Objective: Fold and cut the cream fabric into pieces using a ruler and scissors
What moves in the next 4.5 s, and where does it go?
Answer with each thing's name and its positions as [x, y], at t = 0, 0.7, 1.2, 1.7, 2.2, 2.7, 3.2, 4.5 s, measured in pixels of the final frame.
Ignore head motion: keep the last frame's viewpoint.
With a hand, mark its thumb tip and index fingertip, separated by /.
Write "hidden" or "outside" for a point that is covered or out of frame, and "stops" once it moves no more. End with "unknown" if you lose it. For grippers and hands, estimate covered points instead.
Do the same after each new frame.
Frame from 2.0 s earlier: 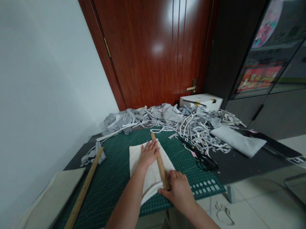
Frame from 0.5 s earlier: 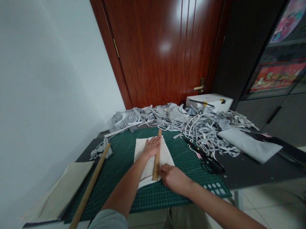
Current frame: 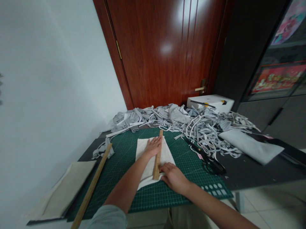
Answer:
short wooden ruler: [158, 156] [158, 156] [159, 155] [159, 155] [159, 154] [160, 153] [162, 154] [165, 158]
left hand: [160, 144]/[163, 138] [160, 144]/[163, 141] [161, 147]/[164, 140] [160, 148]/[164, 141] [159, 146]/[163, 140] [161, 146]/[163, 139] [161, 146]/[163, 138] [164, 149]/[164, 139]
right hand: [162, 177]/[159, 173] [167, 186]/[157, 187] [166, 183]/[158, 183] [166, 188]/[159, 184] [159, 173]/[158, 163] [157, 178]/[153, 170] [164, 187]/[159, 176] [170, 187]/[166, 178]

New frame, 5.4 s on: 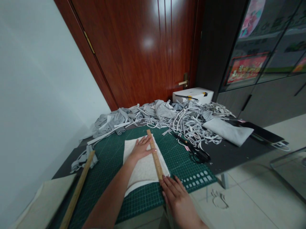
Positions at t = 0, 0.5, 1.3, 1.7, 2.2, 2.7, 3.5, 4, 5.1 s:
short wooden ruler: [156, 157] [156, 157] [157, 157] [156, 157] [156, 157] [155, 155] [154, 152] [153, 149] [153, 150]
right hand: [165, 193]/[159, 182] [162, 162]/[166, 162] [161, 171]/[162, 171] [167, 174]/[166, 180] [168, 167]/[164, 161] [154, 180]/[153, 168] [147, 163]/[152, 151] stops

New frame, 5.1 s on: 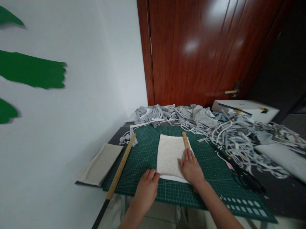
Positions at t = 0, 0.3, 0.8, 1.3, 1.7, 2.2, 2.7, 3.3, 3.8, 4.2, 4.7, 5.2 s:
short wooden ruler: [187, 149] [187, 149] [188, 149] [188, 149] [187, 149] [187, 149] [187, 148] [188, 147] [188, 147] [189, 154] [191, 161] [189, 161]
left hand: [154, 179]/[160, 180] [154, 178]/[157, 184] [152, 179]/[154, 183] [159, 167]/[162, 163] [168, 178]/[160, 159] [175, 142]/[166, 136] [171, 140]/[164, 134] [175, 137]/[173, 130] [184, 143]/[188, 139] [186, 142]/[188, 137] stops
right hand: [180, 160]/[186, 151] [180, 160]/[186, 151] [180, 160]/[186, 151] [180, 161]/[186, 152] [180, 160]/[186, 151] [179, 160]/[185, 151] [179, 160]/[185, 151] [179, 158]/[185, 150] [180, 157]/[185, 149] [182, 168]/[186, 158] [191, 212]/[191, 196] [224, 225]/[215, 210]

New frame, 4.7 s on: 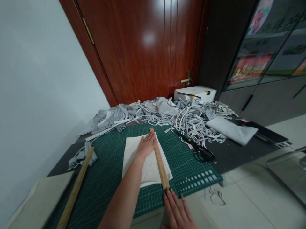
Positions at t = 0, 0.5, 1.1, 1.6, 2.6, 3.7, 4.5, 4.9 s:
right hand: [163, 217]/[163, 199] [191, 215]/[182, 205] [161, 201]/[159, 187] [162, 202]/[159, 187] [163, 205]/[161, 187] [189, 209]/[180, 198] [169, 203]/[162, 190] [165, 201]/[161, 191]

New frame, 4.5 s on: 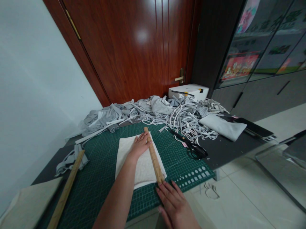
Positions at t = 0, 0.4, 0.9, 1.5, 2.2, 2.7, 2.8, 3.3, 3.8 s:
pink tailor's chalk: [184, 144] [184, 144] [184, 144] [184, 144] [184, 144] [166, 139] [163, 138] [149, 133] [149, 132]
black scissors: [191, 146] [191, 146] [191, 146] [187, 142] [187, 137] stops
right hand: [163, 204]/[156, 191] [160, 202]/[156, 191] [160, 198]/[156, 191] [187, 149]/[182, 144] [190, 145]/[183, 141] [184, 146]/[183, 144] [186, 147]/[185, 146] [149, 132]/[151, 131] [148, 131]/[150, 129]

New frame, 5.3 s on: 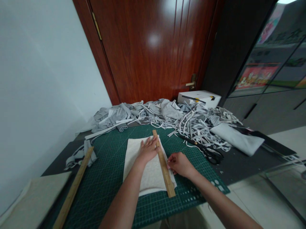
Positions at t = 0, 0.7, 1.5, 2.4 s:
short wooden ruler: [164, 163] [164, 163] [164, 163] [187, 149]
pink tailor's chalk: [169, 166] [186, 185] [187, 161] [205, 160]
right hand: [169, 164]/[168, 165] [184, 182]/[183, 185] [189, 159]/[186, 159] [194, 164]/[188, 155]

